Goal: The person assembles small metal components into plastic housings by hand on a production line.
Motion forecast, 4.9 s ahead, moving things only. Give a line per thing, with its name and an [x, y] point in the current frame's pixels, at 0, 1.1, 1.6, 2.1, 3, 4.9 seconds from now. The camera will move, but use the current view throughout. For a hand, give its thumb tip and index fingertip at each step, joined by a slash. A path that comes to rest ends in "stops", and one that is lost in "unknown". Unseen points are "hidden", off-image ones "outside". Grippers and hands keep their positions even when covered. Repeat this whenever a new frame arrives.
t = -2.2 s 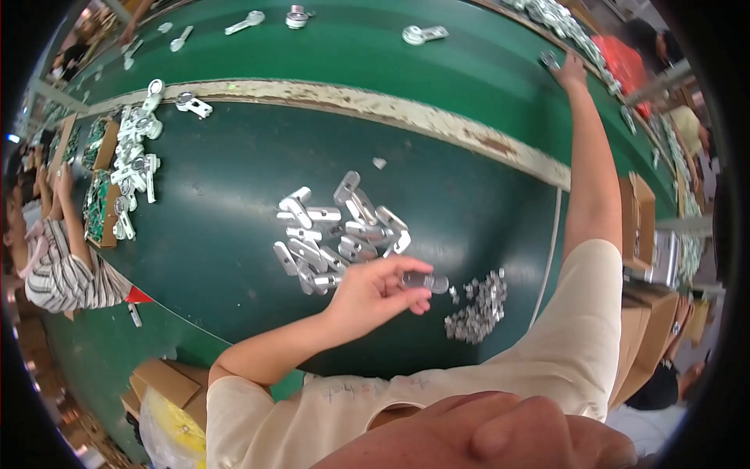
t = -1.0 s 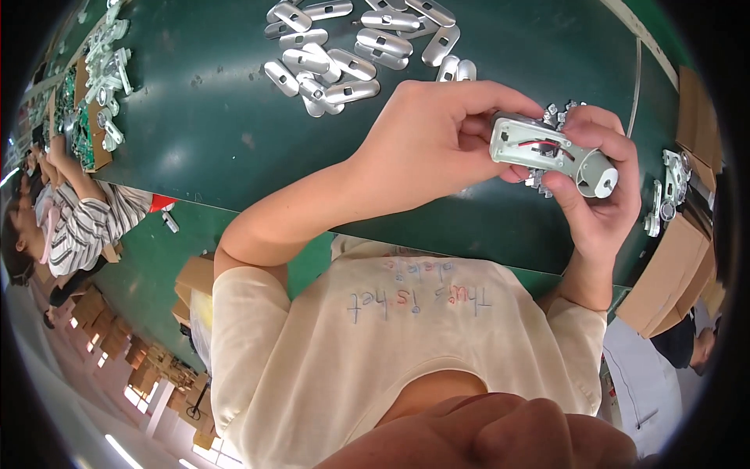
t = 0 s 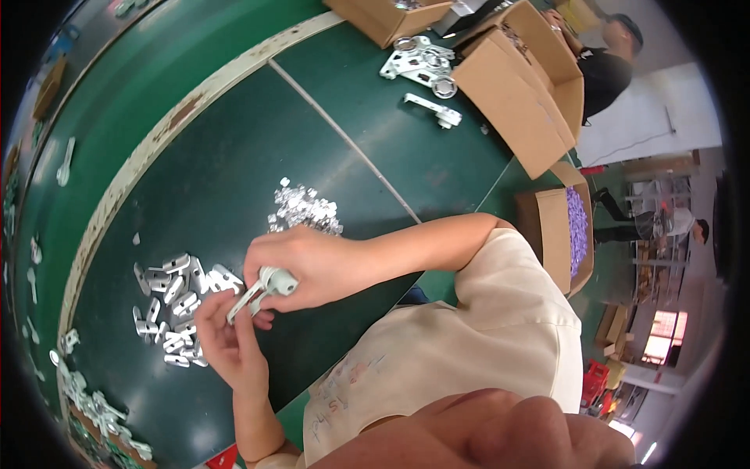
oval silver cover plate: hidden hidden hidden [294, 271] [242, 274] [217, 264]
small square silver button: hidden hidden hidden [277, 174] [266, 253] hidden
left hand: [240, 308]/[227, 291] [243, 281]/[222, 266] [262, 271]/[247, 244] [312, 280]/[281, 268] [244, 289]/[248, 270] [226, 278]/[212, 252]
right hand: [271, 305]/[258, 282] [286, 211]/[282, 196] [297, 195]/[282, 181] [294, 180]/[285, 170] [273, 257]/[247, 240] [185, 41]/[180, 14]

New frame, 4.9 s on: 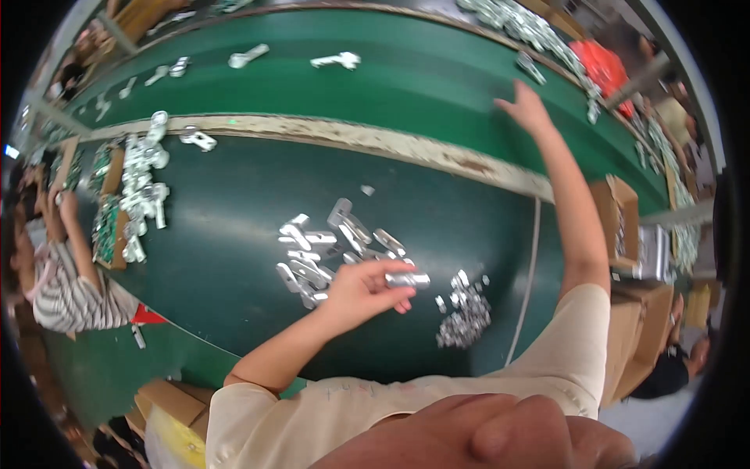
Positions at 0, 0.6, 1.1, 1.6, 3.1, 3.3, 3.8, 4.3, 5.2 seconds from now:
oval silver cover plate: [408, 280] [409, 268] hidden hidden [453, 313] [456, 309] hidden hidden hidden
pale green plastic fan housing: [531, 68] [531, 68] hidden hidden [460, 318] [463, 315] [466, 313] [430, 290] [630, 355]
left hand: [404, 294]/[411, 270] [414, 281]/[419, 260] [420, 269]/[422, 253] [443, 261]/[447, 248] [439, 331]/[452, 300] [442, 330]/[455, 298] [399, 274]/[401, 255] [375, 257]/[375, 254] [377, 255]/[380, 226]
right hand: [495, 107]/[506, 82] [507, 77]/[514, 67] unknown

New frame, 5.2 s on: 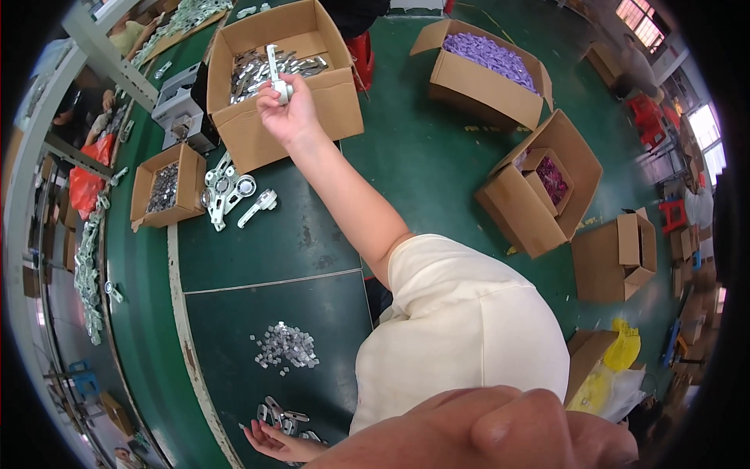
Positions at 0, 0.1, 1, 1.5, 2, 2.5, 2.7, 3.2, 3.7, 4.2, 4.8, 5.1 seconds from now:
pale green plastic fan housing: [277, 77] [258, 81] hidden hidden hidden hidden hidden hidden hidden hidden hidden hidden
oval silver cover plate: hidden hidden hidden hidden hidden [265, 404] [270, 406] [271, 401] [273, 407] [267, 405] [273, 420] [280, 422]
small square silver button: hidden hidden hidden hidden hidden [249, 390] [253, 396] [258, 392] [260, 395] [264, 403] [271, 418] hidden
left hand: [267, 426]/[247, 428] [265, 423]/[246, 427] [308, 402]/[273, 419] [271, 415]/[263, 413] [278, 400]/[277, 403] [270, 409]/[255, 399] [278, 406]/[257, 401] [281, 404]/[262, 400] [282, 407]/[265, 402] [279, 406]/[260, 400] [279, 421]/[267, 418] [284, 423]/[273, 421]
right hand: [278, 76]/[268, 82] [262, 82]/[252, 91] [200, 358]/[192, 343] [264, 349]/[252, 345] [259, 348]/[254, 348] [251, 388]/[243, 392] [253, 392]/[245, 398] [252, 387]/[243, 386] [263, 393]/[252, 395] [270, 391]/[252, 408] [150, 361]/[137, 367] [139, 363]/[136, 361]

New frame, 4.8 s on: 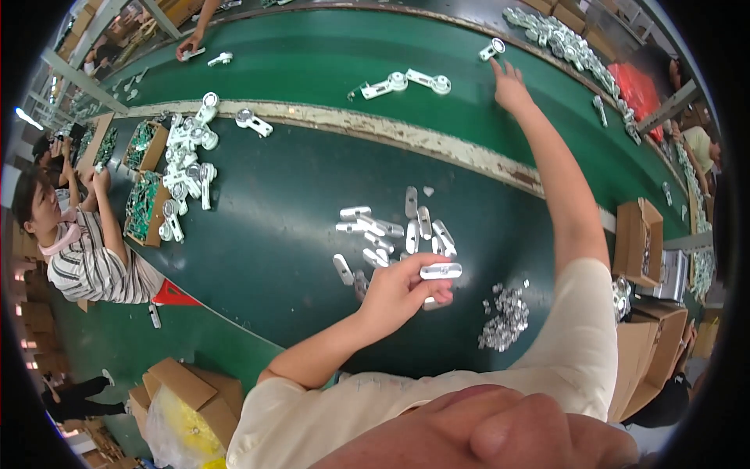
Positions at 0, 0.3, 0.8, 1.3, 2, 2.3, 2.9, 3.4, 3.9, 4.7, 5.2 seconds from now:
oval silver cover plate: [441, 271] [427, 269] [451, 268] [447, 269] [443, 274] [437, 275] [438, 277] [431, 273] [433, 275] [452, 272] [494, 301]
pale green plastic fan housing: [492, 49] [484, 58] [511, 126] [418, 68] [403, 59] [336, 74] [507, 150] [489, 121] [463, 109] [515, 276] [502, 305]
pale green fan housing with dangling circuit board: [384, 86] [384, 86] [384, 86] [384, 86] [384, 86] [384, 86] [479, 159] [444, 118] [408, 75] stops
left hand: [440, 281]/[444, 261] [427, 276]/[429, 257] [450, 281]/[454, 262] [445, 281]/[451, 262] [439, 284]/[447, 259] [438, 285]/[441, 261] [442, 286]/[446, 265] [433, 285]/[438, 263] [434, 284]/[440, 263] [451, 286]/[459, 260] [479, 312]/[491, 286]
right hand: [493, 86]/[491, 62] [485, 63]/[485, 58] [516, 135]/[515, 120] [410, 87]/[422, 65] [394, 73]/[401, 66] [337, 84]/[331, 64] [492, 161]/[492, 154] [470, 123]/[453, 121] [449, 119]/[461, 120] [521, 288]/[538, 257] [510, 313]/[516, 294]

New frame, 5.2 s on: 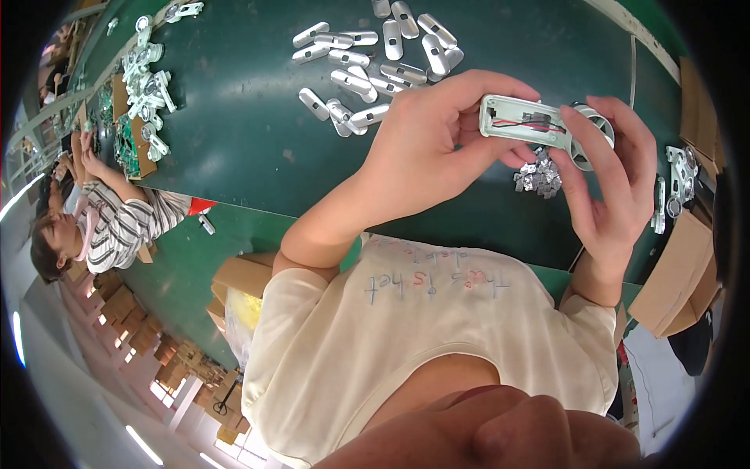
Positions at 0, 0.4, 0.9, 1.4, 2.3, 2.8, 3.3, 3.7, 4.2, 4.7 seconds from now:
pale green plastic fan housing: [545, 127] [551, 138] [550, 142] outside hidden hidden hidden hidden hidden hidden
oval silver cover plate: hidden hidden hidden hidden hidden hidden [505, 63] [510, 90] [497, 92] [360, 25]
small square silver button: hidden hidden hidden hidden hidden hidden [555, 88] [545, 103] [452, 50] [366, 22]
left hand: [510, 137]/[525, 96] [515, 150]/[534, 111] [517, 133]/[524, 104] [468, 76]/[421, 17] [407, 10]/[391, 8] [396, 13]/[390, 10] [488, 77]/[490, 55] [492, 93]/[500, 75] [493, 112]/[500, 71] [372, 44]/[357, 15]
right hand: [560, 146]/[568, 114] [567, 157]/[575, 126] [544, 159]/[556, 127] outside [544, 110]/[549, 100] [537, 122]/[539, 111] [553, 103]/[545, 66] [546, 115]/[554, 88] [516, 94]/[524, 79] outside

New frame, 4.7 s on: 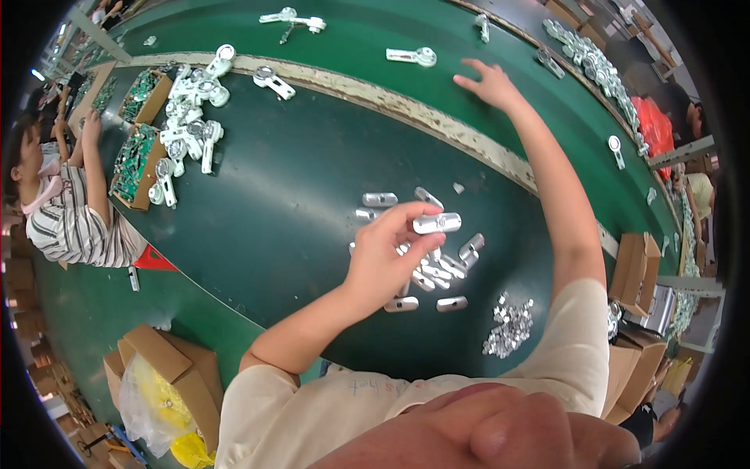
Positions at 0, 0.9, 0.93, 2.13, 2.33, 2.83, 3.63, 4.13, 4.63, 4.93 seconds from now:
oval silver cover plate: [437, 223] [442, 236] [444, 238] [505, 308] hidden hidden hidden hidden hidden hidden
small square silver button: [442, 223] [447, 235] [449, 237] hidden hidden hidden hidden hidden hidden hidden
pale green plastic fan housing: [482, 27] [511, 122] [509, 118] [524, 317] [515, 309] [524, 147] hidden hidden hidden hidden
oval silver cover plate: hidden hidden hidden hidden hidden hidden hidden [493, 277] [500, 300] [505, 307]
left hand: [439, 241]/[438, 214] [446, 250]/[445, 226] [446, 251]/[445, 228] [494, 311]/[507, 290] [481, 296]/[491, 280] [476, 261]/[472, 210] [459, 264]/[463, 253] [479, 286]/[491, 269] [489, 300]/[492, 291] [493, 311]/[499, 297]
right hand: [458, 79]/[466, 68] [507, 108]/[516, 101] [511, 107]/[519, 102] [505, 320]/[529, 299] [495, 312]/[508, 291] [517, 153]/[531, 149] [496, 307]/[505, 292] [512, 304]/[510, 294] [534, 310]/[523, 300] [531, 316]/[522, 307]

